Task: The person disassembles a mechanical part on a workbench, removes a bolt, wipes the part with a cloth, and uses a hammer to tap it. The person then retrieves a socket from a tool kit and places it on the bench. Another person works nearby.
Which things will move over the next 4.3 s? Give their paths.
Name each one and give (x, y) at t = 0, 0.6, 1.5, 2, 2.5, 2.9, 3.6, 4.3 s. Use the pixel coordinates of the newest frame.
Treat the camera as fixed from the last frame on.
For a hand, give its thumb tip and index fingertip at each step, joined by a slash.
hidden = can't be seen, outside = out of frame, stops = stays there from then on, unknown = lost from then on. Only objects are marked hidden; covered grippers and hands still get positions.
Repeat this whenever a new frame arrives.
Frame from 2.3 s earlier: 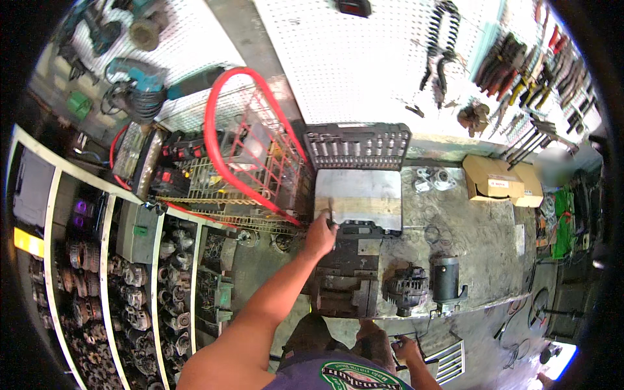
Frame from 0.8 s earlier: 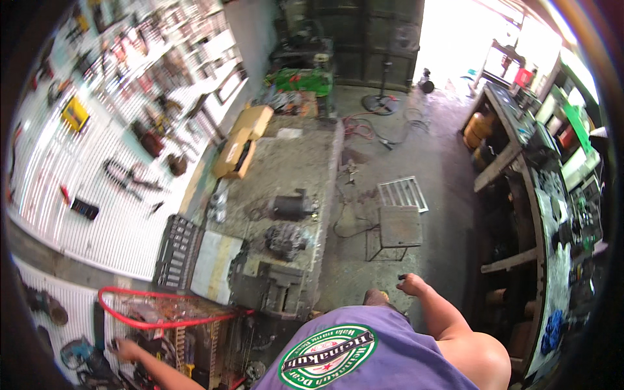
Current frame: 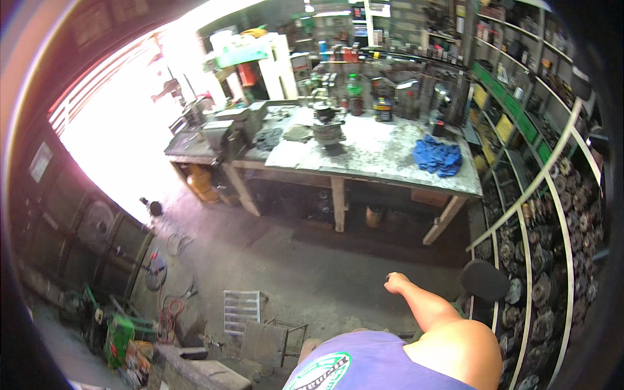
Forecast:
alternator with green band: (328, 127) (328, 127) (327, 124) (327, 138) (301, 143) (297, 158) (298, 159) (279, 190)
dark metal socket: outside (259, 279) hidden hidden hidden hidden hidden hidden
small black tool: (351, 315) (377, 279) (366, 166) hidden hidden hidden hidden hidden
left hand: (284, 330)/(274, 327) (267, 283)/(260, 278) (324, 119)/(318, 104) (328, 119)/(321, 110) (277, 129)/(281, 136) (268, 153)/(277, 156) (273, 148)/(281, 152) (245, 200)/(258, 205)
right hand: (387, 286)/(387, 284) (372, 287)/(379, 284) (360, 166)/(360, 164) (345, 140)/(340, 144) (317, 129)/(316, 133) (316, 145)/(323, 149) (319, 143)/(322, 155) (288, 163)/(288, 178)

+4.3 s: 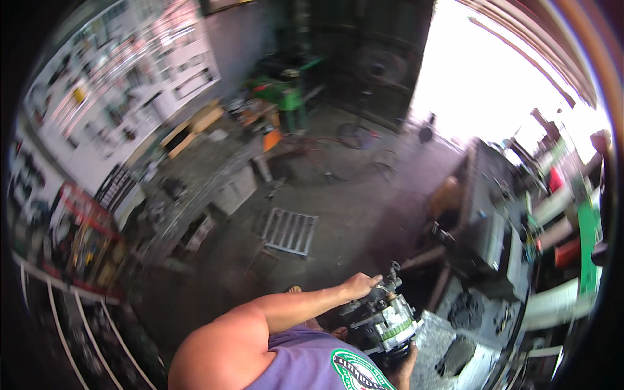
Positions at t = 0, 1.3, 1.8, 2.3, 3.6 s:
alternator with green band: (385, 322) (239, 247) (335, 179) (299, 150) (206, 163)
left hand: (381, 277)/(374, 292) (206, 244)/(214, 246) (301, 164)/(306, 175) (267, 149)/(273, 154) (196, 169)/(192, 171)
right hand: (414, 344)/(398, 336) (259, 220)/(259, 232) (357, 161)/(348, 168) (317, 129)/(313, 139) (215, 150)/(218, 156)

